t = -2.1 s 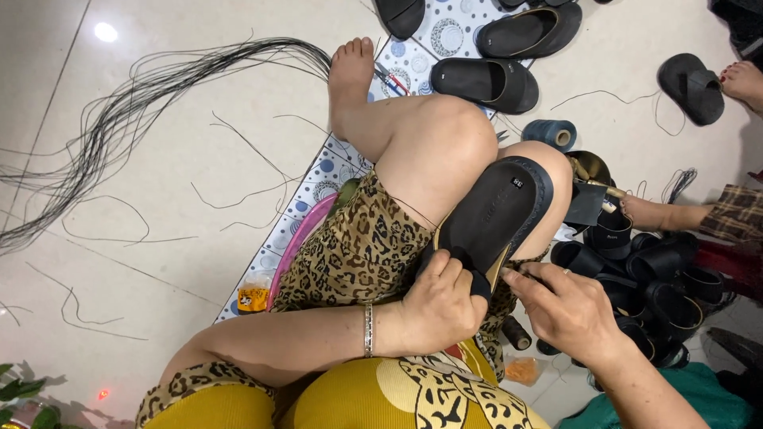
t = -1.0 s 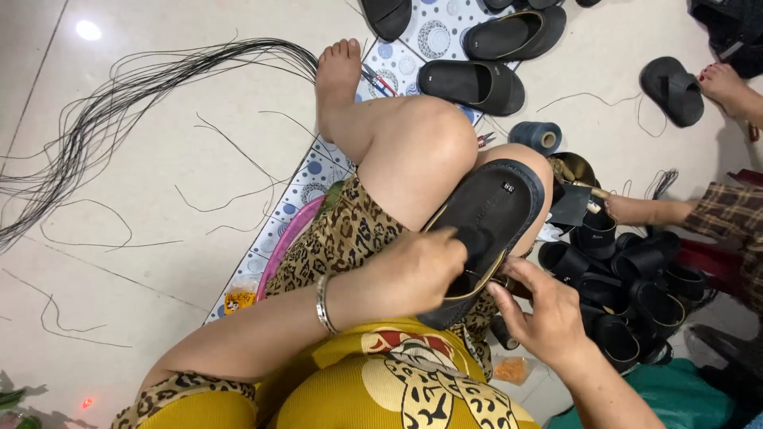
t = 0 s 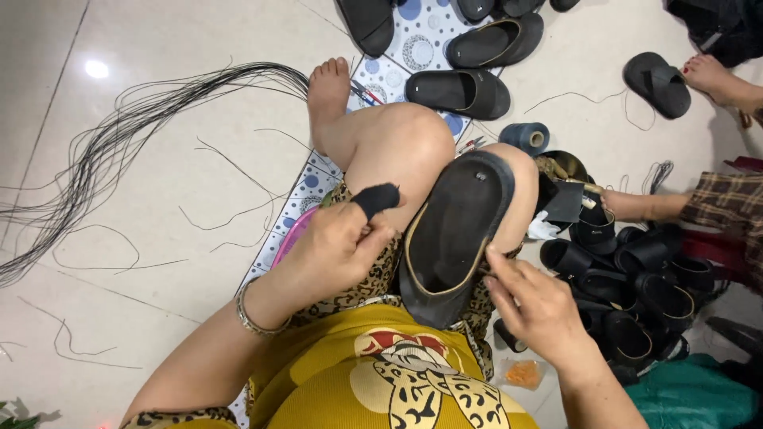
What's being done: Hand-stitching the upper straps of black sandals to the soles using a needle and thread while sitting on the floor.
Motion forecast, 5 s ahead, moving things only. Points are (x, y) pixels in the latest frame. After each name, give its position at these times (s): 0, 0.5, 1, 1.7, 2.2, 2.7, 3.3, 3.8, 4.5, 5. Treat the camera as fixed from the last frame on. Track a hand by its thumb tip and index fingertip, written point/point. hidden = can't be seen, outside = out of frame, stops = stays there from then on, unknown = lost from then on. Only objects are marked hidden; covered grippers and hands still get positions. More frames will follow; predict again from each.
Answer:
black slide sandal with tan lining: (457, 238) (461, 247) (469, 251) (455, 257) (459, 245) (459, 245) (459, 235) (466, 230) (456, 232) (457, 242)
stitching awl with wooden handle: (498, 279) (513, 275) (531, 279) (508, 275) (558, 314) (474, 258) (514, 274) (518, 284) (514, 306) (520, 307)
black stitching thread: (405, 236) (411, 246) (424, 237) hidden hidden (412, 216) hidden hidden (469, 289) (393, 223)
left hand: (390, 230)/(385, 224) (396, 242)/(370, 257) (406, 240)/(386, 250) (521, 212)/(496, 206) (471, 227)/(441, 221) (385, 215)/(369, 227) (445, 321)/(406, 313) (461, 318)/(443, 322) (441, 271)/(416, 274) (375, 208)/(361, 216)
right hand: (495, 278)/(497, 248) (515, 283)/(506, 253) (528, 288)/(509, 271) (502, 286)/(480, 260) (534, 311)/(531, 274) (462, 258)/(470, 233) (493, 263)/(500, 241) (501, 273)/(499, 278) (488, 295)/(482, 285) (495, 294)/(487, 291)

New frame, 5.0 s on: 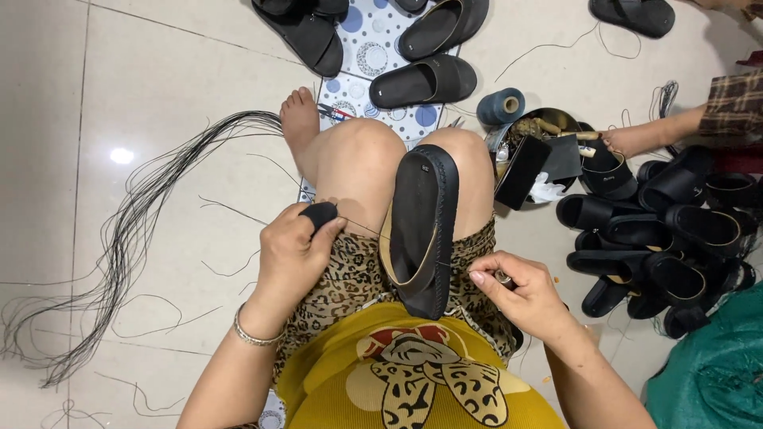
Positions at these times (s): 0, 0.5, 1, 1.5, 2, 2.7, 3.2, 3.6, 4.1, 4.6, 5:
black slide sandal with tan lining: (422, 231) (422, 231) (422, 231) (425, 227) (429, 213) (429, 213) (428, 212) (424, 215) (421, 218) (408, 229) (428, 215)
stitching awl with wooden handle: (501, 278) (516, 273) (515, 274) (486, 261) (496, 255) (489, 256) (464, 240) (454, 249) (462, 252) (525, 266) (502, 243)
black stitching thread: (367, 229) (355, 223) (404, 247) hidden hidden hidden hidden hidden hidden (383, 237) (480, 247)
left hand: (339, 220)/(331, 231) (325, 214)/(320, 215) (376, 254)/(357, 262) (435, 287)/(408, 293) (435, 280)/(426, 292) (426, 284)/(429, 293) (420, 284)/(427, 294) (412, 283)/(406, 287) (418, 257)/(414, 265) (354, 225)/(363, 206) (431, 292)/(412, 301)
right hand: (474, 271)/(467, 270) (488, 262)/(484, 264) (505, 269)/(490, 241) (483, 271)/(454, 257) (506, 270)/(463, 246) (501, 259)/(463, 248) (473, 254)/(461, 249) (458, 257)/(467, 250) (460, 257)/(457, 232) (533, 268)/(516, 251) (497, 248)/(494, 253)

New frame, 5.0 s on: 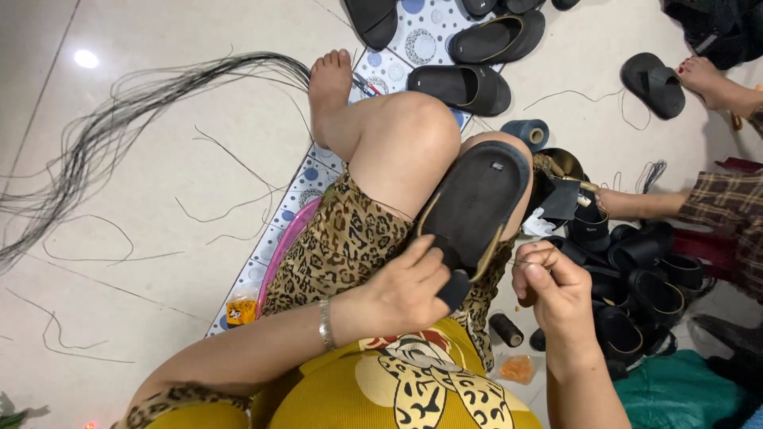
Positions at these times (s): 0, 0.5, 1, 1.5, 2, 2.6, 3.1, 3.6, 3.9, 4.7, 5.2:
black slide sandal with tan lining: (472, 218) (479, 225) (484, 227) (460, 252) (460, 252) (460, 252) (462, 251) (457, 248) (465, 247) stops
stitching awl with wooden handle: (531, 265) (521, 276) (519, 275) hidden hidden hidden (489, 274) (473, 265) (489, 260) (571, 298) (513, 277)
black stitching thread: (507, 262) hidden hidden hidden hidden (383, 198) (429, 250) (443, 245) (452, 242) (420, 202) (388, 205)
left hand: (458, 295)/(434, 299) (478, 296)/(463, 304) (484, 298)/(475, 301) (442, 279)/(437, 269) (424, 290)/(435, 301) (296, 80)/(311, 102) (461, 298)/(422, 297) (474, 292)/(431, 304) (428, 251)/(410, 261) (394, 175)/(391, 144) (445, 264)/(412, 271)
right hand: (525, 268)/(519, 272) (518, 282)/(513, 262) (520, 257)/(508, 279) (687, 316)/(684, 325) (506, 296)/(502, 259) (550, 216)/(531, 241) (508, 294)/(486, 259) (494, 283)/(488, 268) (491, 275)/(498, 253) (529, 303)/(537, 303) (513, 273)/(505, 263)

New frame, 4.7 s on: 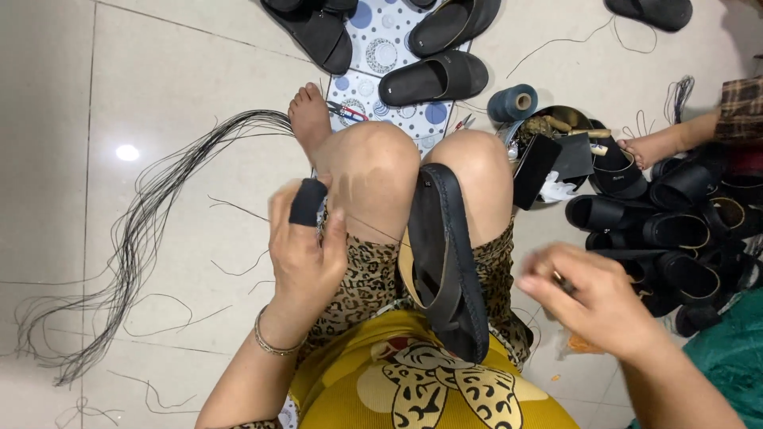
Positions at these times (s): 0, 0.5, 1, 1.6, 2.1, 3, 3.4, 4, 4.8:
stitching awl with wooden handle: (558, 281) (502, 270) (508, 268) (514, 266) (533, 255) (565, 236) (497, 274) (513, 265) (462, 258)
black stitching thread: (377, 230) (359, 235) (377, 231) (401, 246) (390, 307) (339, 231) (340, 207) hidden hidden
left hand: (341, 215)/(327, 190) (425, 277)/(397, 290) (345, 238)/(338, 256) (399, 255)/(387, 237) (372, 323)/(328, 325) (247, 220)/(250, 231) (395, 271)/(379, 252) (472, 302)/(435, 312) (455, 291)/(430, 306)
right hand: (515, 296)/(527, 293) (503, 265)/(489, 259) (620, 210)/(619, 209) (507, 240)/(505, 248) (734, 210)/(734, 203) (561, 207)/(561, 194) (510, 289)/(481, 257) (531, 270)/(477, 258) (484, 267)/(468, 259)

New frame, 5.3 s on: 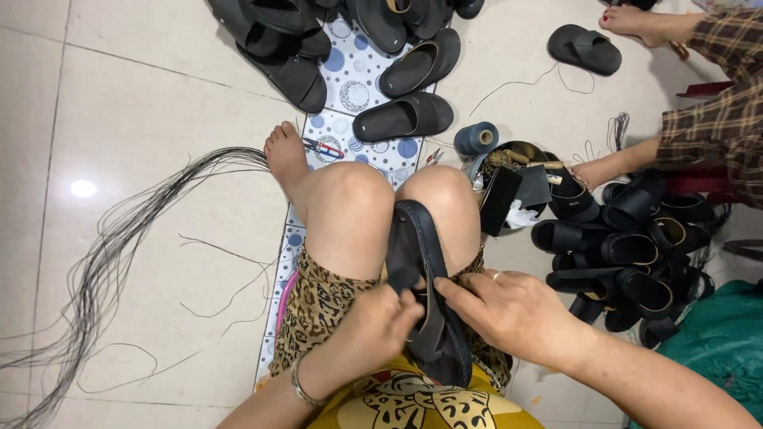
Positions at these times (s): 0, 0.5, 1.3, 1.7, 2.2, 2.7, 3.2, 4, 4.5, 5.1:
stitching awl with wooden handle: (448, 291) (529, 294) (503, 302) (491, 305) (503, 259) (461, 294) (453, 294) (439, 293) (490, 307) hidden
black stitching thread: hidden (480, 299) (372, 338) (384, 244) (346, 243) hidden hidden (416, 292) (380, 268) (285, 259)
left hand: (420, 309)/(409, 326) (381, 279)/(376, 264) (365, 341)/(318, 349) (333, 241)/(340, 249) (225, 161)/(249, 169) (418, 319)/(402, 324) (436, 314)/(402, 334) (415, 304)/(412, 283) (365, 268)/(356, 241) (246, 238)/(247, 237)
right hand: (463, 300)/(443, 282) (512, 312)/(494, 291) (666, 200)/(664, 186) (484, 299)/(473, 270) (487, 249)/(493, 290) (483, 301)/(448, 283) (462, 303)/(444, 294) (445, 303)/(450, 286) (473, 301)/(478, 305) (649, 204)/(646, 209)

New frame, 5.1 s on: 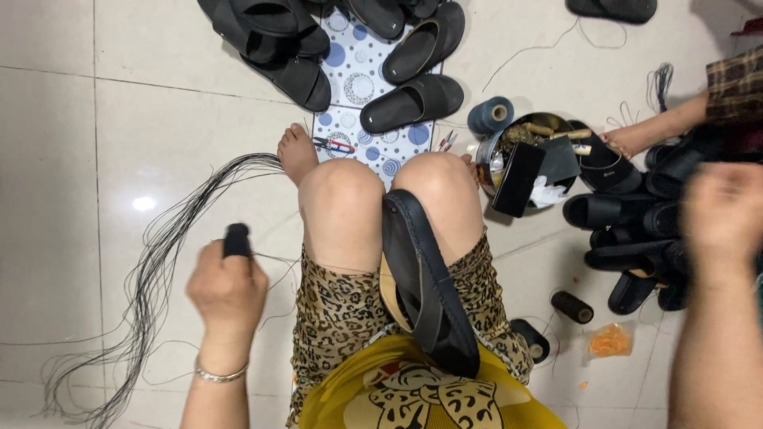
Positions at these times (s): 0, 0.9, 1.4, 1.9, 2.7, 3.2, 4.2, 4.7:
black slide sandal with tan lining: (424, 282) (417, 274) (422, 276) (423, 275) (428, 265) (438, 271) (415, 263) (418, 276)
stitching awl with wooden handle: hidden hidden hidden (480, 274) (453, 268) (459, 271) (496, 267) hidden
black stitching thread: (286, 260) (449, 223) (274, 256) hidden hidden (398, 283) hidden hidden
left hand: (248, 244)/(249, 243) (405, 283)/(361, 299) (260, 260)/(238, 244) (442, 322)/(403, 333) (426, 306)/(426, 325) (391, 291)/(405, 285) (432, 406)/(429, 379) (396, 306)/(395, 313)
right hand: (682, 168)/(679, 173) (491, 254)/(486, 298) (532, 251)/(515, 218) (500, 287)/(450, 268) (463, 276)/(447, 262) (463, 284)/(453, 258) (504, 276)/(480, 260) (592, 200)/(591, 216)

